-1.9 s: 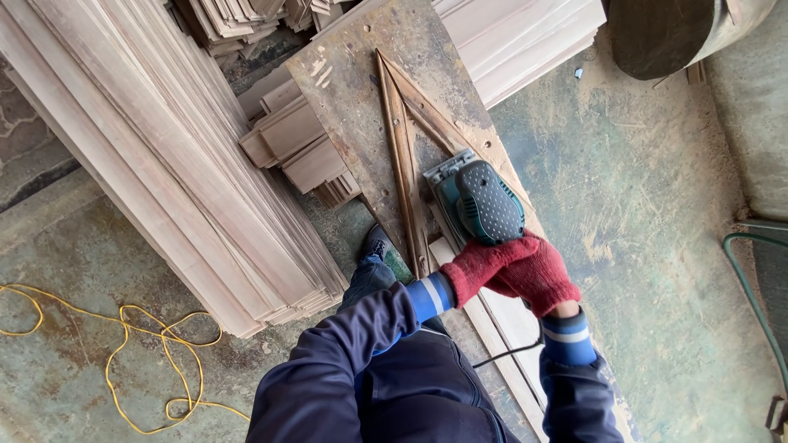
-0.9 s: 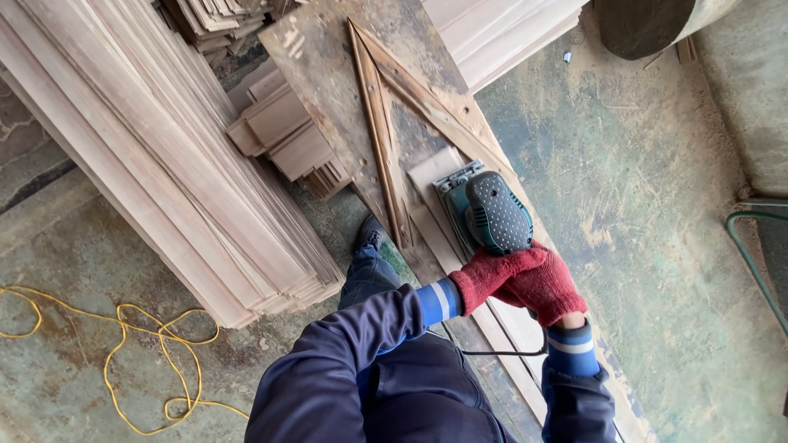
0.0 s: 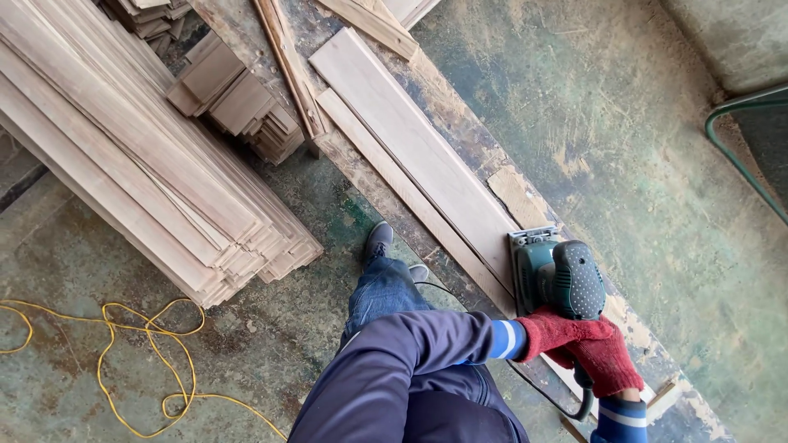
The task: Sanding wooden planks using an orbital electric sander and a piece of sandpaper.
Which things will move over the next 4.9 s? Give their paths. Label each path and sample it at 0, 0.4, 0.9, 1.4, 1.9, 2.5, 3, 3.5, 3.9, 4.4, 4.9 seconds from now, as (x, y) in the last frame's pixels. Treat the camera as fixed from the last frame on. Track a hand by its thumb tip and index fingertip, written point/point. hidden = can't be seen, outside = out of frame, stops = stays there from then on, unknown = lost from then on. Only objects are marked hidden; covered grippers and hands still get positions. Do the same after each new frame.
teal electric orbital sander: (560, 283) (520, 249) (418, 178) (397, 180) (511, 279) (571, 354) (518, 288) (540, 324) (596, 382) (657, 438) outside
left hand: (602, 333)/(593, 338) (561, 294)/(562, 300) (457, 198)/(445, 211) (447, 208)/(437, 213) (586, 333)/(543, 307) (636, 422)/(614, 421) (563, 322)/(550, 322) (568, 365)/(561, 361) outside/(614, 426) outside outside
right hand: (566, 333)/(570, 328) (527, 303)/(533, 290) (425, 219)/(437, 215) (421, 234)/(441, 222) (518, 329)/(528, 302) (575, 406)/(578, 404) (558, 329)/(546, 326) (564, 373)/(558, 369) (617, 435)/(610, 423) outside outside

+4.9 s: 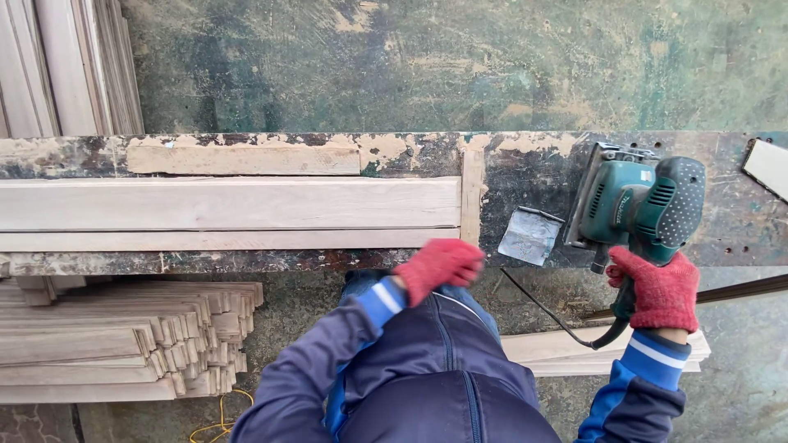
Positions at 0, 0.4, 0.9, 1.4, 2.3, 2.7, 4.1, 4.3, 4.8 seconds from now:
small gray-blue sandpaper piece: (531, 235) (531, 235) (532, 247) (302, 194) (464, 177) (431, 188) (470, 207) (319, 192) (350, 179)
left hand: (476, 256)/(480, 261) (294, 236)/(302, 228) (188, 200)/(172, 192) (209, 172)/(180, 136) (205, 169)/(178, 135) (207, 167)/(179, 133) (205, 166)/(179, 132) (205, 167)/(179, 132) (205, 161)/(174, 127)
right hand: (620, 253)/(628, 255) (619, 245)/(675, 231) (531, 275)/(530, 244) (263, 222)/(288, 183) (429, 174)/(468, 164) (405, 184)/(442, 171) (425, 205)/(464, 199) (289, 222)/(314, 186) (316, 201)/(334, 169)

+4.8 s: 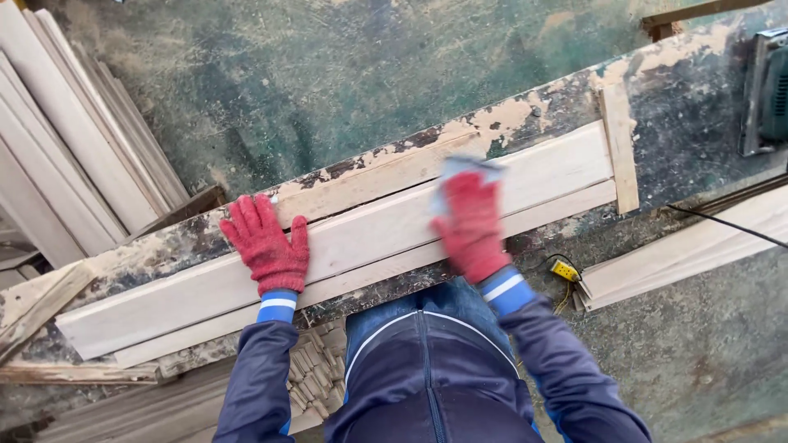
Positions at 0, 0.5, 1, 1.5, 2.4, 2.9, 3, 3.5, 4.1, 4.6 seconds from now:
small gray-blue sandpaper piece: (465, 180) (498, 196) (478, 202) (457, 208) (385, 222) (532, 162) (540, 153) (553, 151) (574, 139) (553, 143)
left hand: (305, 217)/(261, 194) (295, 219)/(254, 199) (286, 223)/(247, 203) (285, 225)/(250, 203) (283, 223)/(249, 200) (280, 221)/(252, 201) (279, 221)/(251, 201) (281, 219)/(253, 198) (286, 223)/(256, 203) (286, 223)/(256, 202)
right hand: (436, 217)/(450, 177) (488, 220)/(480, 197) (335, 244)/(315, 213) (442, 168)/(451, 128) (381, 200)/(390, 188) (530, 147)/(545, 143) (532, 148)/(541, 150) (547, 143)/(552, 142) (527, 149)/(528, 147) (525, 146)/(538, 139)

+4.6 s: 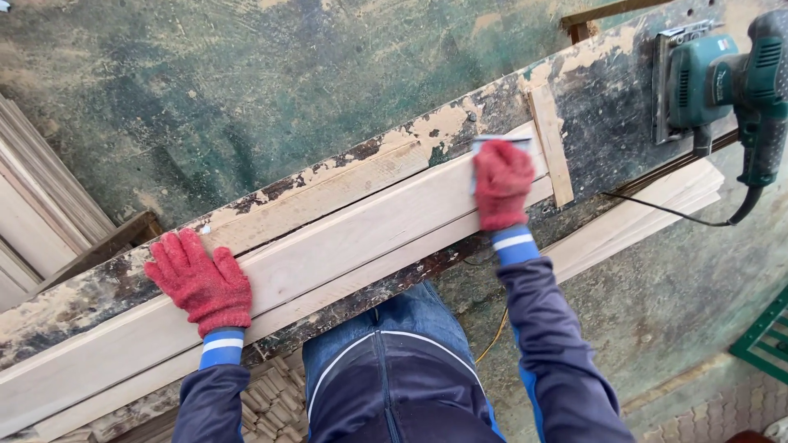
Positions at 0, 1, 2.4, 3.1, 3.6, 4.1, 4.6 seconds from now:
small gray-blue sandpaper piece: (499, 153) (390, 208) (133, 295) (271, 219) (414, 158) (260, 250) (418, 171)
left hand: (227, 247)/(187, 226) (110, 274)/(35, 280) (30, 326)/outside (43, 319)/outside (136, 260)/(65, 276) (184, 239)/(120, 239) (183, 236)/(116, 241)
right hand: (474, 155)/(485, 148) (383, 234)/(373, 212) (165, 338)/(122, 319) (276, 257)/(246, 230) (398, 195)/(388, 160) (281, 293)/(249, 270) (424, 201)/(398, 193)

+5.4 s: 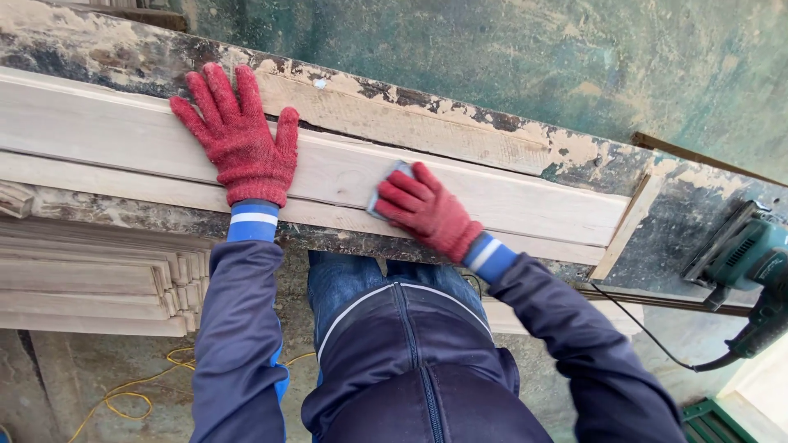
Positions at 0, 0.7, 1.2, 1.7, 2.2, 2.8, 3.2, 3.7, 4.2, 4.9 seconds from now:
small gray-blue sandpaper piece: (392, 188) (482, 211) (530, 210) (402, 158) (415, 181) outside outside outside outside outside
left hand: (294, 110)/(244, 67) (294, 108)/(241, 65) (292, 102)/(238, 62) (306, 93)/(253, 47) (269, 99)/(222, 55) outside outside outside outside outside
right hand: (398, 223)/(383, 203) (475, 235)/(461, 218) (510, 230)/(509, 209) (393, 200)/(378, 165) (395, 214)/(398, 175) outside outside outside outside outside

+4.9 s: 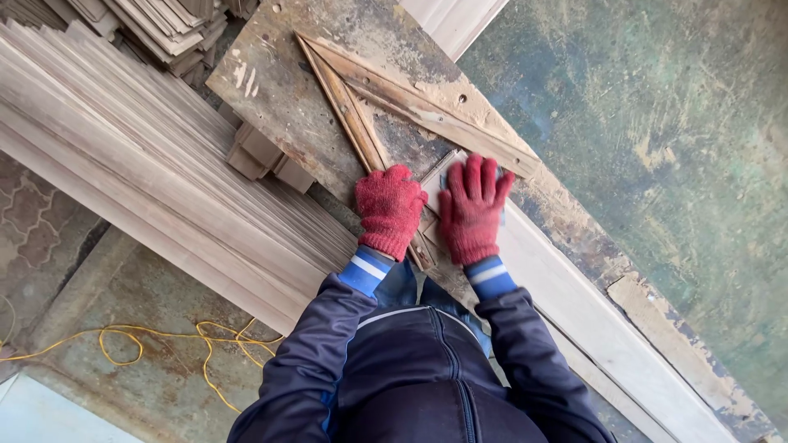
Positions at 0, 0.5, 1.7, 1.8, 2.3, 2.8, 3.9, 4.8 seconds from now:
small gray-blue sandpaper piece: (465, 185) (470, 185) (457, 202) (462, 188) (476, 179) (477, 200) (630, 329) (628, 337)
long pale wooden plank: (585, 308) (585, 308) (585, 308) (585, 308) (585, 308) (585, 308) (551, 290) (540, 304)
left hand: (432, 194)/(417, 183) (428, 198)/(415, 197) (419, 198)/(419, 195) (419, 197)/(417, 193) (432, 192)/(420, 181) (422, 197)/(418, 193) (380, 128)/(346, 154) (344, 165)/(320, 175)
right hand: (442, 194)/(453, 168) (447, 192)/(458, 165) (442, 206)/(447, 188) (439, 193)/(443, 176) (452, 179)/(459, 159) (449, 208)/(460, 184) (611, 322)/(641, 312) (609, 335)/(639, 322)

